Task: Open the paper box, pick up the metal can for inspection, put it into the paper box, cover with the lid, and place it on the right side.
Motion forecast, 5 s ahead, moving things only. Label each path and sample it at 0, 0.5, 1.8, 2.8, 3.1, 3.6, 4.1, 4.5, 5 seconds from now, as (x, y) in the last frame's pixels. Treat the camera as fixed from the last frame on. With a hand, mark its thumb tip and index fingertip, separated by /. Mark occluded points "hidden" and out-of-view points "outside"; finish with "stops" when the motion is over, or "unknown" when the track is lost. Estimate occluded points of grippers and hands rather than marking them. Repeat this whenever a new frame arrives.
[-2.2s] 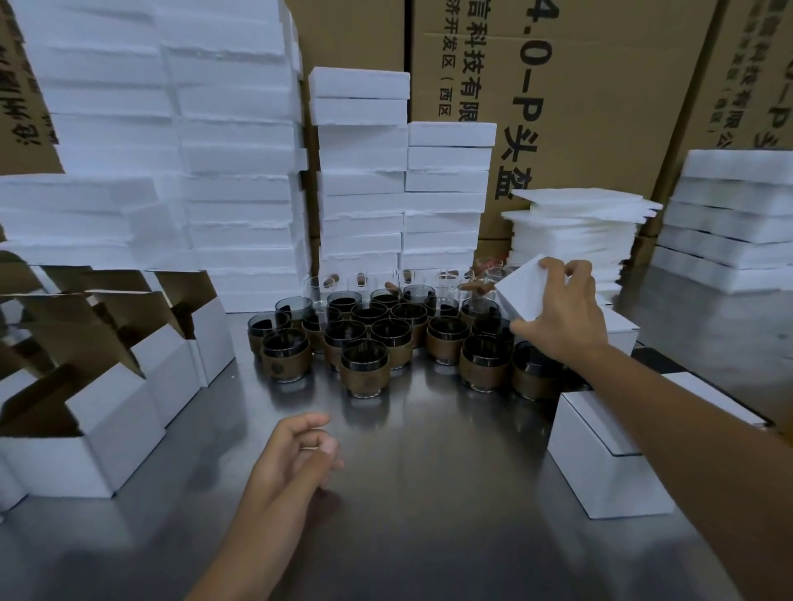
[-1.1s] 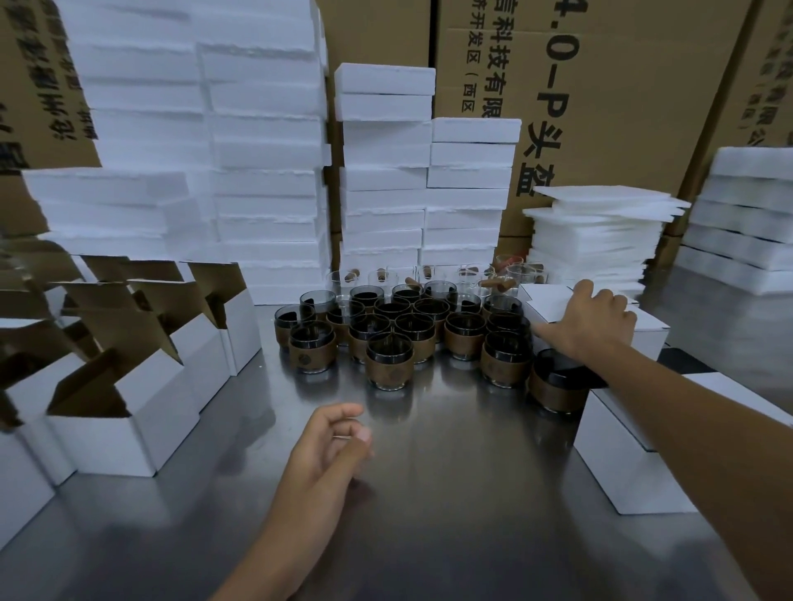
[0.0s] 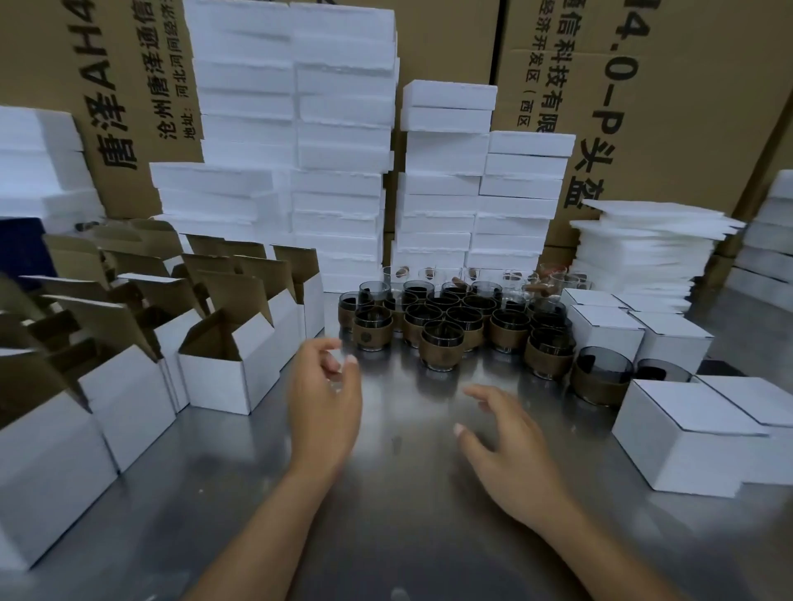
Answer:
white paper box: (229, 362) (224, 360) (434, 415) (423, 405) (423, 405) (436, 409) (439, 418) stops
dark cup with brown sleeve: (441, 346) (441, 346) hidden hidden (465, 352) (511, 371) (491, 421) (488, 417) (479, 412)
left hand: (349, 354)/(343, 342) (260, 360)/(228, 348) (462, 393)/(434, 352) (431, 408)/(403, 348) (430, 409)/(405, 349) (443, 415)/(405, 336) (401, 376)/(384, 376) (476, 442)/(475, 406) (466, 434)/(458, 406)
right hand: (454, 423)/(454, 385) (480, 424)/(473, 399) (426, 440)/(464, 357) (475, 374)/(467, 327) (448, 361)/(451, 340) (484, 373)/(524, 368) (458, 435)/(513, 385) (468, 420)/(506, 387) (511, 411)/(472, 386)

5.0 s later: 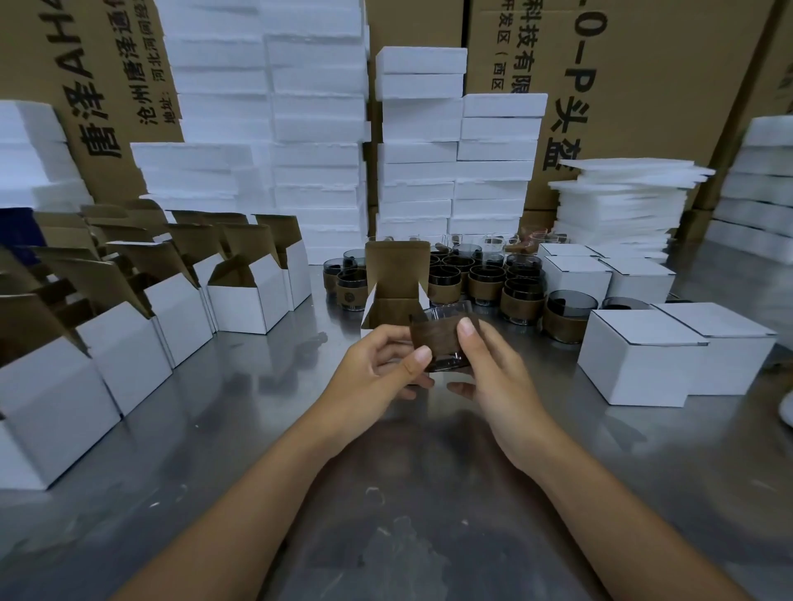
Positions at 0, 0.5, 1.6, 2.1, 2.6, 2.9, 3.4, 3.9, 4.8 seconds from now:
white paper box: (396, 328) (396, 328) (396, 328) (396, 328) (396, 328) (396, 328) (396, 328) (396, 334) (453, 368)
dark cup with brown sleeve: (442, 337) (444, 334) (448, 340) (449, 344) (443, 355) (442, 348) (441, 334) (447, 327) (457, 308)
left hand: (427, 352)/(425, 336) (412, 337)/(422, 323) (431, 362)/(435, 302) (420, 338)/(436, 314) (421, 338)/(429, 354) (422, 342)/(434, 342) (417, 341)/(426, 309) (371, 314)/(379, 302) (437, 363)/(427, 357)
right hand: (464, 326)/(437, 317) (442, 334)/(450, 313) (415, 372)/(460, 306) (427, 352)/(447, 323) (450, 337)/(420, 353) (441, 336)/(418, 353) (437, 361)/(441, 314) (448, 348)/(448, 314) (441, 334)/(474, 270)

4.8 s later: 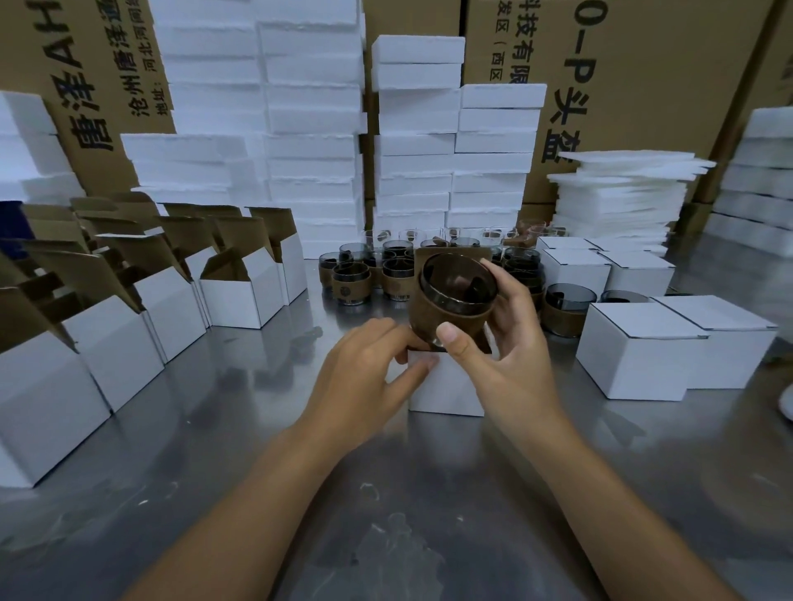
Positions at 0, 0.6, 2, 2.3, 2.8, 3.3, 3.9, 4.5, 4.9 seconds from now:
white paper box: (449, 362) (452, 361) (451, 363) (446, 367) (445, 368) (438, 372) (433, 368) (433, 360) (430, 358)
dark cup with brown sleeve: (454, 301) (461, 304) (450, 345) hidden hidden hidden hidden hidden hidden
left hand: (433, 357)/(423, 352) (441, 361)/(432, 353) (403, 305)/(388, 272) (423, 330)/(410, 293) (423, 335)/(429, 318) (427, 326)/(431, 316) (421, 334)/(424, 317) (419, 332)/(403, 290) (400, 313)/(407, 293)
right hand: (436, 327)/(471, 262) (440, 328)/(455, 297) (482, 312)/(493, 290) (461, 330)/(472, 288) (461, 325)/(463, 315) (448, 319)/(449, 322) (440, 331)/(444, 326) (460, 324)/(455, 323) (390, 364)/(443, 309)

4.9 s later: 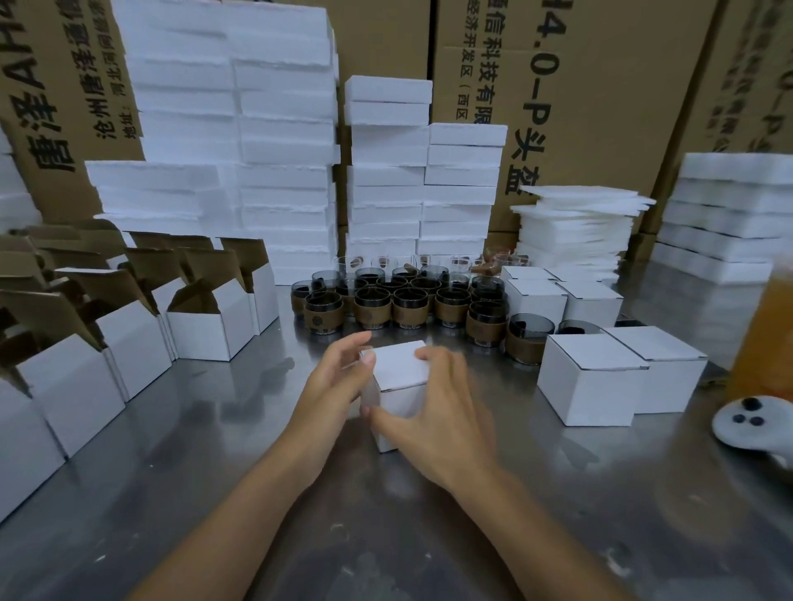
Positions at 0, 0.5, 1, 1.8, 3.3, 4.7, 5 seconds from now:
white paper box: (400, 393) (559, 244) (637, 280) (591, 319) (598, 319) stops
white paper box: (209, 320) (209, 320) (209, 320) (209, 320) (209, 320) (382, 348) (388, 358)
left hand: (370, 352)/(378, 330) (353, 343)/(366, 339) (352, 345)/(368, 342) (355, 346)/(369, 343) (312, 353)/(318, 347) (403, 378)/(384, 370) (413, 374)/(406, 364)
right hand: (361, 400)/(412, 344) (542, 245)/(582, 207) (609, 278)/(668, 244) (570, 315)/(618, 317) (414, 386)/(406, 390) (378, 406)/(410, 322) (384, 399)/(421, 322)

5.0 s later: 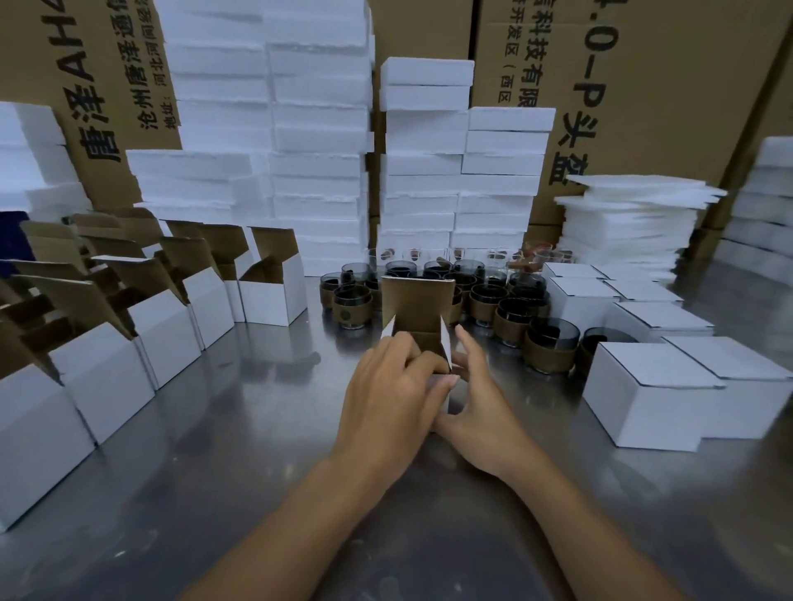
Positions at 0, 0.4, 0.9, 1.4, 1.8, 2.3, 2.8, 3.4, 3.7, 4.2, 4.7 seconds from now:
dark cup with brown sleeve: (550, 346) (550, 346) (550, 346) (535, 351) (514, 352) (473, 370) (440, 394) (438, 393) (457, 374) (467, 371) (460, 392)
left hand: (445, 379)/(438, 368) (423, 377)/(373, 323) (413, 375)/(377, 334) (414, 372)/(383, 339) (403, 374)/(382, 383) (404, 366)/(407, 387) (426, 384)/(436, 373) (428, 386)/(434, 374) (418, 379)/(434, 359) (414, 379)/(439, 362) (433, 391)/(450, 376)
right hand: (412, 403)/(455, 322) (418, 404)/(456, 326) (508, 367)/(547, 329) (505, 359)/(530, 343) (486, 346)/(524, 334) (486, 371)/(469, 350) (451, 388)/(440, 362) (451, 388)/(435, 379) (480, 357)/(444, 362) (492, 351)/(445, 361) (453, 399)/(463, 354)

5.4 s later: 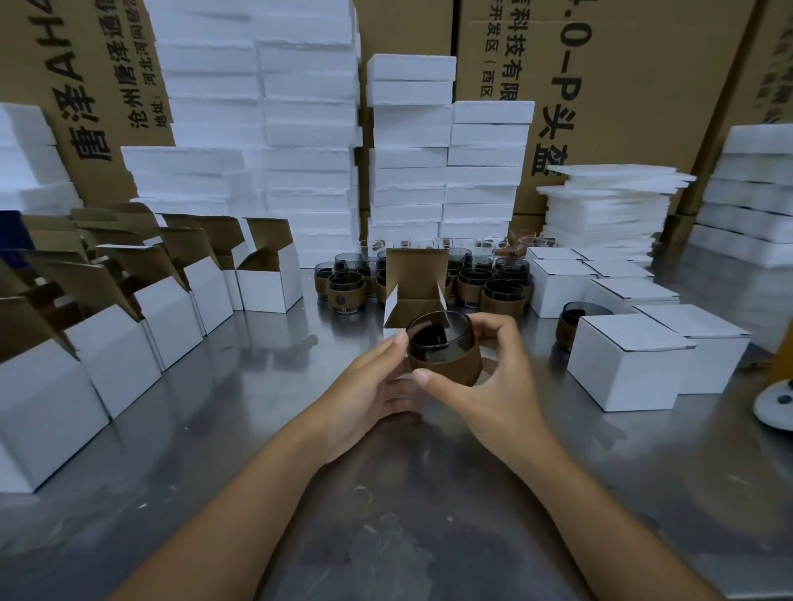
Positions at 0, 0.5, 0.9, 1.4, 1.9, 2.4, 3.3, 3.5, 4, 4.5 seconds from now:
white paper box: (414, 326) (414, 326) (414, 326) (414, 326) (414, 326) (413, 348) (450, 373) stops
dark cup with brown sleeve: (444, 349) (436, 339) (442, 349) (438, 355) (448, 348) (454, 335) (469, 315) (467, 322) (454, 340) (453, 357)
left hand: (410, 329)/(447, 330) (419, 351)/(422, 304) (409, 337)/(424, 328) (415, 343)/(425, 344) (407, 335)/(418, 311) (401, 350)/(406, 337) (446, 368)/(428, 370) (445, 369)/(431, 370) (444, 367)/(429, 368) (434, 348)/(437, 320)
right hand: (411, 375)/(455, 323) (413, 377)/(448, 310) (430, 351)/(448, 326) (452, 336)/(419, 357) (435, 360)/(445, 318) (432, 349)/(457, 309) (438, 335)/(487, 276) (435, 339)/(492, 268) (438, 347)/(449, 344) (505, 312)/(497, 289)

